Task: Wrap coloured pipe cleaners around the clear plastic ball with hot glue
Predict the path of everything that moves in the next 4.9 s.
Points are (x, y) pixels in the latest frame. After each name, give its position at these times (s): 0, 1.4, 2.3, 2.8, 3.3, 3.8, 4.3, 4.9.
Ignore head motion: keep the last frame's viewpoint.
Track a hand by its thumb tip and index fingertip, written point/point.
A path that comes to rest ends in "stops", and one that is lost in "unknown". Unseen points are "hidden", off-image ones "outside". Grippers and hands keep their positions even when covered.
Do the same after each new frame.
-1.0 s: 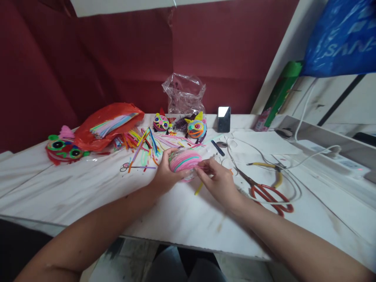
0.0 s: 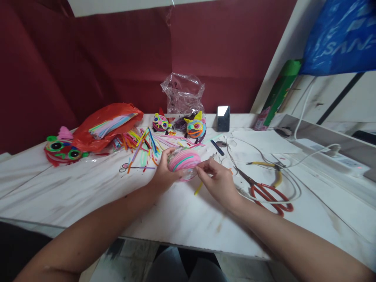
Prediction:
white hot glue gun: hidden hidden (236, 180) (236, 180) (236, 180) (236, 180) (236, 180) (218, 162)
left hand: (187, 171)/(175, 150) (184, 164)/(176, 154) (177, 157)/(178, 154) (175, 154)/(180, 151) (175, 153)/(178, 151) (183, 158)/(189, 155) (177, 160)/(180, 156) (179, 155)/(180, 148)
right hand: (198, 167)/(198, 172) (200, 164)/(203, 170) (187, 173)/(194, 154) (203, 154)/(204, 149) (247, 140)/(235, 135) (251, 165)/(241, 160) (252, 163)/(244, 161) (228, 174)/(224, 172)

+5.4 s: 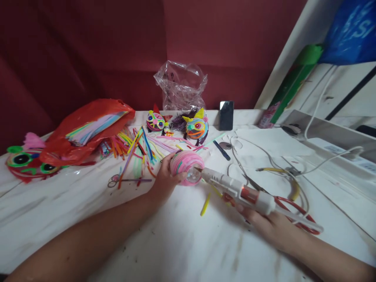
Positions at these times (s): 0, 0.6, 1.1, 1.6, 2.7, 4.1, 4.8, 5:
white hot glue gun: (238, 190) (239, 191) (238, 191) (239, 189) (239, 189) (243, 185) (232, 177) (231, 176)
right hand: (236, 205)/(228, 206) (236, 205)/(232, 207) (237, 204)/(228, 206) (239, 202)/(230, 203) (237, 202)/(230, 205) (246, 198)/(235, 203) unknown

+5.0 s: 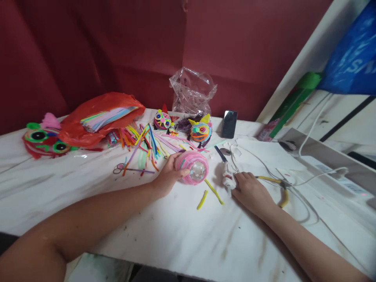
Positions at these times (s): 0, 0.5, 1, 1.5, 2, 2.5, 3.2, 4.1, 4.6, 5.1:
clear plastic ball wrapped in pink pipe cleaners: (192, 168) (192, 168) (193, 170) (193, 170) (193, 171) (193, 172) (187, 166) (193, 172) (182, 159) (168, 142)
white hot glue gun: (228, 178) (236, 186) (249, 198) (249, 198) (249, 198) (249, 198) (249, 198) (249, 198) (227, 178) (248, 159)
left hand: (190, 171)/(184, 155) (195, 183)/(185, 155) (195, 183)/(188, 155) (196, 183)/(188, 156) (196, 179)/(187, 156) (196, 180)/(186, 157) (181, 160)/(182, 155) (188, 164)/(192, 163) unknown
right hand: (237, 186)/(235, 186) (202, 178)/(203, 159) (200, 178)/(203, 161) (202, 179)/(203, 161) (200, 177)/(201, 161) (201, 178)/(202, 162) (216, 164)/(212, 164) (193, 181)/(201, 159) (235, 184)/(236, 183) (258, 169)/(255, 163)

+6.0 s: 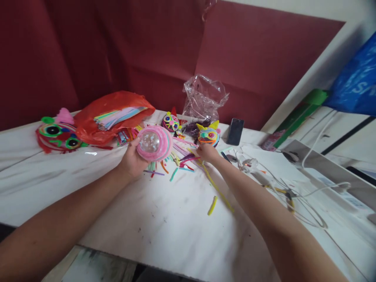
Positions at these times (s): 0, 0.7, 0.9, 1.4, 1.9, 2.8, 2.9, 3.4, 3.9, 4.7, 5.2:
clear plastic ball wrapped in pink pipe cleaners: (154, 143) (139, 132) (126, 127) (136, 133) (171, 167) (192, 176) (191, 175) (189, 177) stops
long yellow pipe cleaner: (215, 185) (204, 112) (205, 110) (256, 125) hidden (292, 189) (260, 187) (244, 198) (264, 206) (270, 208) (271, 208)
left hand: (140, 135)/(148, 132) (124, 127)/(133, 122) (109, 122)/(121, 117) (122, 127)/(131, 123) (163, 157)/(168, 156) (193, 172)/(187, 158) (193, 175)/(186, 159) (191, 180)/(185, 160) (193, 182)/(186, 159) (193, 180)/(185, 160) (193, 173)/(187, 159)
right hand: (196, 150)/(196, 152) (220, 103)/(224, 103) (225, 98)/(231, 100) (253, 92)/(257, 92) (233, 149)/(233, 154) (226, 167)/(222, 171) (221, 170)/(216, 174) (209, 180)/(205, 184) (205, 181)/(203, 184) (205, 183)/(203, 183) (207, 181)/(206, 183)

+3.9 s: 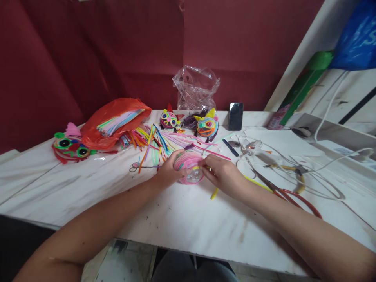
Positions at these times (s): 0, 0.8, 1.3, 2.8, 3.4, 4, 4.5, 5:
left hand: (191, 171)/(184, 151) (191, 169)/(183, 152) (189, 162)/(184, 151) (194, 172)/(183, 152) (193, 170)/(181, 150) (192, 168)/(179, 150) stops
right hand: (201, 168)/(200, 171) (202, 170)/(200, 170) (204, 168)/(203, 170) (202, 168)/(204, 171) (204, 167)/(203, 170) (202, 167)/(206, 168) (202, 165)/(207, 168) (202, 167)/(207, 171)

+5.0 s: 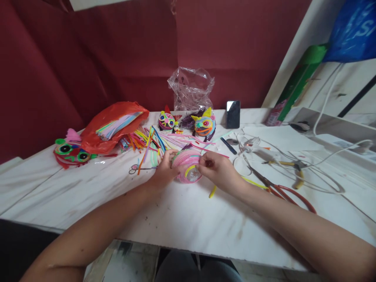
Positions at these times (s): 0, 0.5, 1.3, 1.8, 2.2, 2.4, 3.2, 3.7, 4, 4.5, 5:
clear plastic ball wrapped in pink pipe cleaners: (187, 166) (186, 167) (186, 164) (183, 163) (173, 155) (173, 153) (169, 148) (158, 140) (167, 144) (198, 213) (201, 213)
long yellow pipe cleaner: (232, 174) (226, 174) (229, 175) (202, 165) (196, 129) (183, 128) (186, 120) (166, 103) (152, 102) (206, 205) (212, 204)
short yellow pipe cleaner piece: (213, 192) (213, 192) (213, 192) (213, 192) (213, 192) (213, 192) (213, 192) (200, 184) (185, 172) (153, 164) (150, 166)
left hand: (187, 165)/(178, 153) (190, 170)/(180, 152) (189, 170)/(178, 149) (183, 162)/(174, 149) (168, 148)/(167, 147) (166, 146)/(170, 144) (161, 142)/(164, 139) (147, 135)/(153, 132) (152, 139)/(160, 135) (183, 206)/(203, 193) (186, 203)/(202, 189)
right hand: (199, 167)/(203, 170) (197, 164)/(200, 170) (200, 166)/(201, 169) (202, 168)/(202, 166) (236, 122)/(228, 127) (251, 109)/(244, 116) (246, 173)/(247, 174) (206, 178)/(206, 186) (197, 171)/(197, 173) (164, 159)/(165, 160) (163, 168)/(165, 169)

